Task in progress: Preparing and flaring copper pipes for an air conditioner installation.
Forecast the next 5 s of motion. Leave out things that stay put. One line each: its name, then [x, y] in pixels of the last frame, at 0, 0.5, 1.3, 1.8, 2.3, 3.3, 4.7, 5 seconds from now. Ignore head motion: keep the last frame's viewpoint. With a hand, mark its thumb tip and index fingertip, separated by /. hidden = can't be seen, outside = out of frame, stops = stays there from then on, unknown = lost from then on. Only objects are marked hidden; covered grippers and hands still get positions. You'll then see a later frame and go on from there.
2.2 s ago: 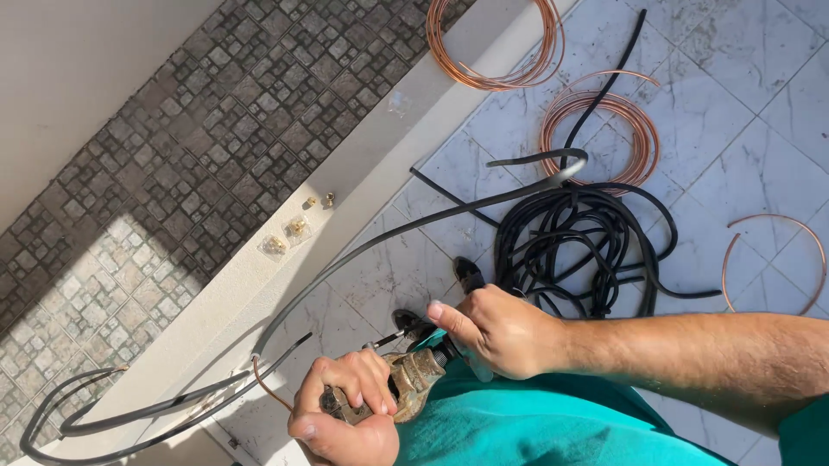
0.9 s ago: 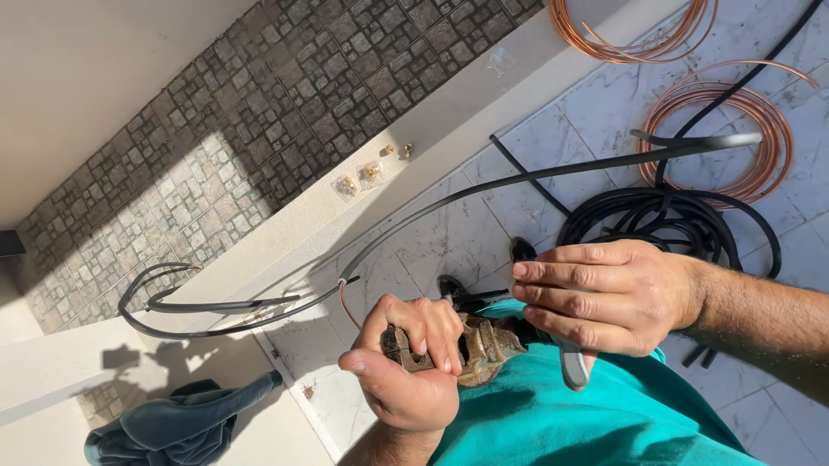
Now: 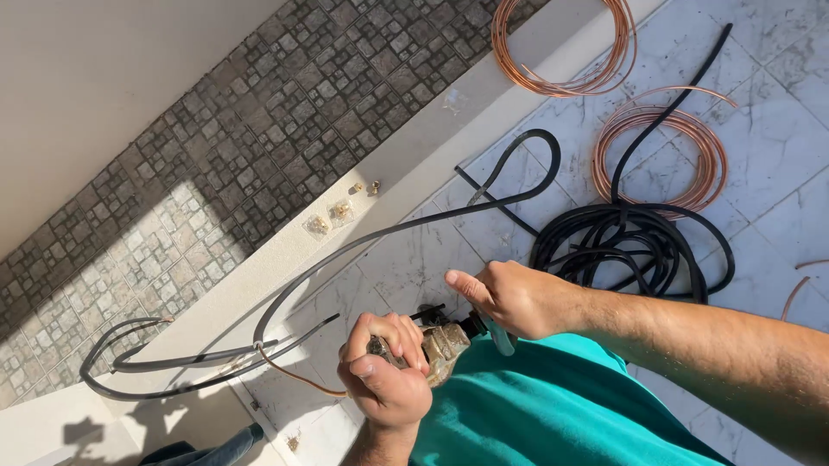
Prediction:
flaring yoke with silver T-handle: [448, 343] [403, 367] [424, 382] [463, 356] [470, 389] [544, 384] [496, 343] [464, 338]
hinged steel flaring bar: [386, 352] [304, 366] [329, 400] [390, 381] [394, 442] [527, 445] [437, 334] [397, 345]
copper pipe with black insulation and flare nut: [422, 220] [482, 243] [417, 248] [388, 228] [389, 188] [403, 171] [440, 278] [406, 237]
left hand: [332, 368]/[380, 360] [203, 362]/[297, 364] [254, 428]/[345, 397] [352, 421]/[397, 340] [373, 417]/[404, 432] [539, 402]/[517, 416] [439, 296]/[442, 327] [423, 305]/[417, 338]
right hand: [452, 316]/[473, 312] [467, 363]/[434, 331] [484, 351]/[459, 333] [499, 307]/[530, 323] [441, 333]/[455, 332] [463, 359]/[517, 358] [505, 317]/[508, 310] [521, 332]/[492, 264]

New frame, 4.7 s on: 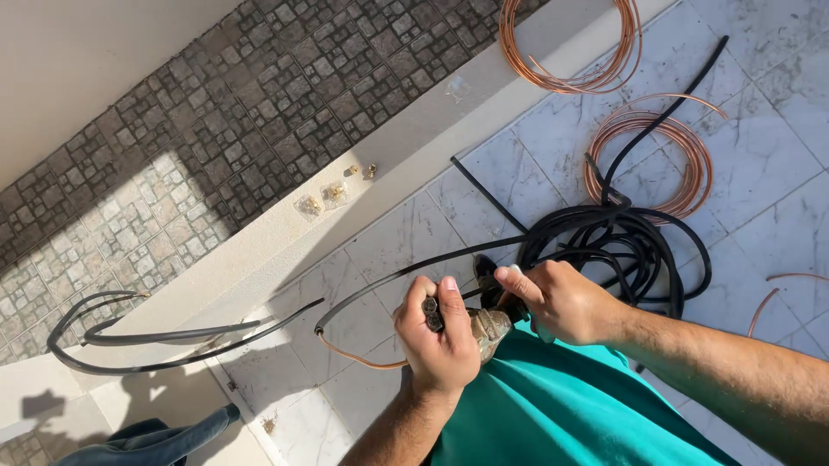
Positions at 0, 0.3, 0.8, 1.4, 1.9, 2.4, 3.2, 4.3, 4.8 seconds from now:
flaring yoke with silver T-handle: [492, 328] [464, 319] [471, 304] [426, 335] [461, 304] [423, 338] [433, 352] [420, 369] [426, 366]
hinged steel flaring bar: [434, 315] [394, 323] [405, 301] [324, 320] [405, 316] [318, 331] [331, 355] outside [360, 441]
copper pipe with black insulation and flare nut: [440, 258] [410, 212] [464, 230] [441, 256] [383, 245] [541, 232] [449, 269] [360, 223] [396, 233]
left hand: [438, 276]/[440, 308] [424, 283]/[415, 317] [406, 269]/[408, 299] [348, 278]/[351, 315] [418, 281]/[413, 315] [342, 283]/[347, 332] [352, 311]/[354, 351] [381, 416]/[379, 440] [349, 454]/[384, 435]
right hand: [502, 302]/[503, 296] [523, 316]/[495, 247] [493, 315]/[492, 277] [500, 365]/[460, 293] [493, 290]/[491, 252] [477, 363]/[457, 307] [481, 363]/[469, 314] [493, 385]/[466, 312] [490, 394]/[460, 326]

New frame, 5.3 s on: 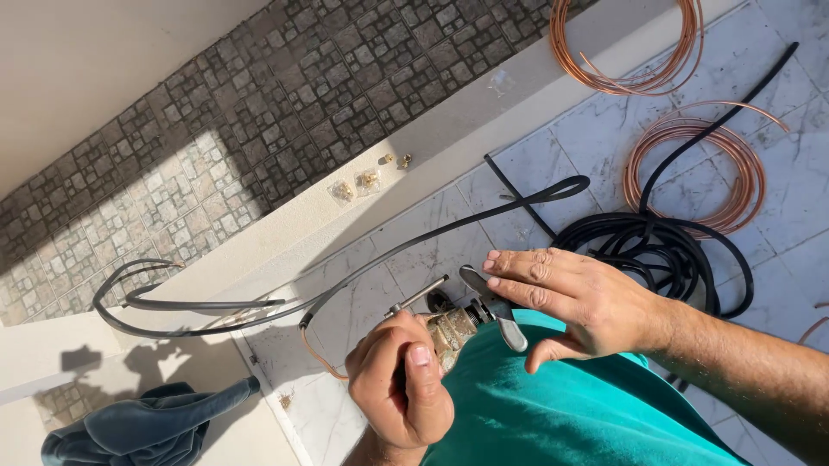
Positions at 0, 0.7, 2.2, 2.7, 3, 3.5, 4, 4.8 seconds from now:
flaring yoke with silver T-handle: [456, 328] [444, 341] [443, 319] [496, 314] [466, 325] [470, 326] [456, 325] [437, 340]
hinged steel flaring bar: [403, 381] [383, 383] hidden [438, 340] [370, 344] [395, 369] [386, 351] [348, 362]
copper pipe with black insulation and flare nut: [433, 233] [512, 233] [587, 222] [516, 216] [581, 214] [491, 225] [486, 231] [477, 241]
left hand: [440, 349]/[435, 364] [380, 343]/[393, 373] [357, 300]/[359, 321] [440, 303]/[434, 336] [412, 316]/[404, 350] [426, 341]/[416, 367] [380, 317]/[386, 352] [367, 328]/[376, 360]
right hand: [518, 338]/[501, 267] [517, 369]/[481, 276] [534, 359]/[494, 275] [505, 266]/[554, 305] [531, 369]/[491, 282] [516, 339]/[510, 298] [510, 333]/[509, 314] [476, 333]/[485, 299]

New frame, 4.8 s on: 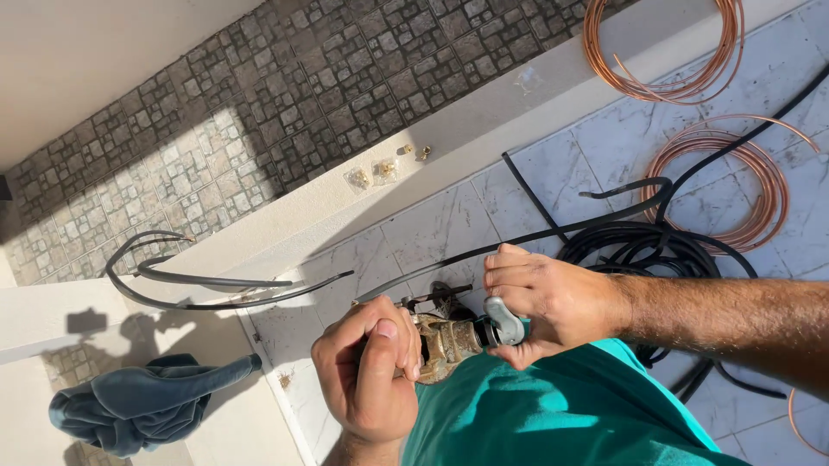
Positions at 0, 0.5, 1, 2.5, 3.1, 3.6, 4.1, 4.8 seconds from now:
flaring yoke with silver T-handle: [455, 340] [447, 360] [368, 356] [361, 351] [356, 343] [348, 355] [353, 356] [359, 361]
hinged steel flaring bar: [367, 356] [358, 390] [291, 358] [274, 379] [279, 358] [275, 381] [269, 368] [268, 388]
copper pipe with black insulation and flare nut: [505, 245] [450, 261] [501, 239] [355, 230] [372, 267] [425, 259] [389, 291] [385, 278]
left hand: [388, 324]/[393, 356] [375, 360]/[370, 390] [319, 332]/[322, 362] [299, 354]/[302, 379] [299, 335]/[306, 355] [271, 343]/[280, 379] [296, 347]/[306, 369] [289, 363]/[295, 393]
right hand: [494, 337]/[504, 303] [499, 358]/[520, 381] [441, 363]/[430, 320] [402, 347]/[412, 336] [399, 345]/[403, 318] [412, 354]/[404, 314] [426, 398]/[407, 389] [438, 415]/[419, 389]

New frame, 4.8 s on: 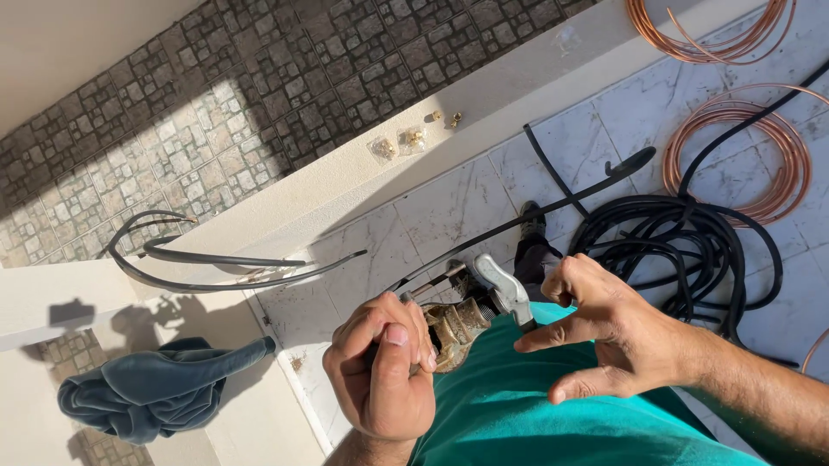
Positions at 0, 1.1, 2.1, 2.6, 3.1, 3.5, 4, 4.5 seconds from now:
flaring yoke with silver T-handle: [462, 324] [476, 323] [533, 375] [507, 374] [533, 365] [528, 356] [527, 343] [515, 328]
hinged steel flaring bar: [374, 353] [395, 363] [464, 416] [406, 410] [439, 406] [436, 392] [423, 395] [411, 373]
copper pipe with black insulation and flare nut: [503, 228] [495, 225] [541, 227] [548, 223] [568, 210] [564, 212] [593, 196] [566, 197]
left hand: [398, 324]/[400, 359] [421, 334]/[416, 361] [502, 389]/[478, 406] [466, 385]/[437, 406] [476, 383]/[457, 413] [481, 378]/[455, 397] [469, 368]/[451, 397] [461, 349]/[449, 384]
right hand: [547, 381]/[522, 354] [597, 330]/[516, 315] [453, 350]/[480, 341] [432, 334]/[454, 333] [445, 305]/[459, 336] [535, 225]/[489, 302] [533, 207]/[456, 308] [553, 245]/[454, 329]

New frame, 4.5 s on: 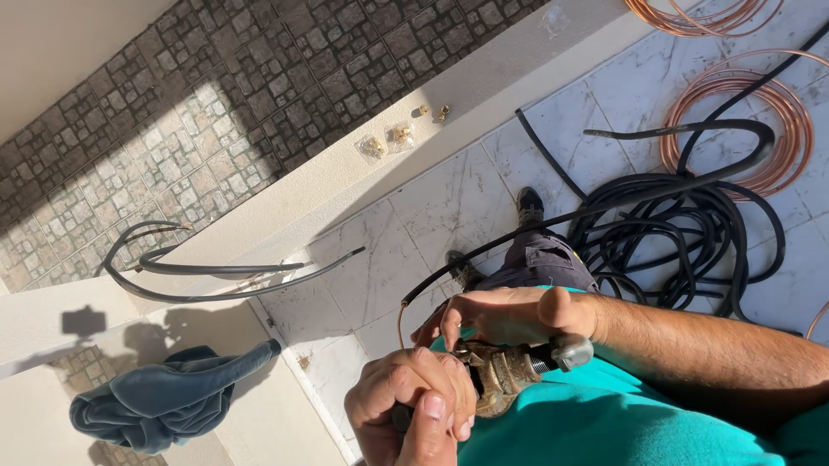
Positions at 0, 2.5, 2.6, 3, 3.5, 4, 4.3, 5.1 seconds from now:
flaring yoke with silver T-handle: [508, 370] [493, 60] stops
hinged steel flaring bar: [404, 417] hidden hidden [476, 171] [465, 238] [485, 232] [490, 128] [470, 102]
copper pipe with black insulation and flare nut: [557, 220] hidden [480, 126] [599, 12] [538, 144] [521, 161] [482, 182] [426, 135]
right hand: [546, 270]/[450, 355] [494, 92]/[510, 63] [492, 98]/[503, 75] [499, 188]/[475, 197] [463, 224]/[451, 242] [491, 220]/[464, 229] [480, 149]/[494, 130] [465, 125]/[451, 144]

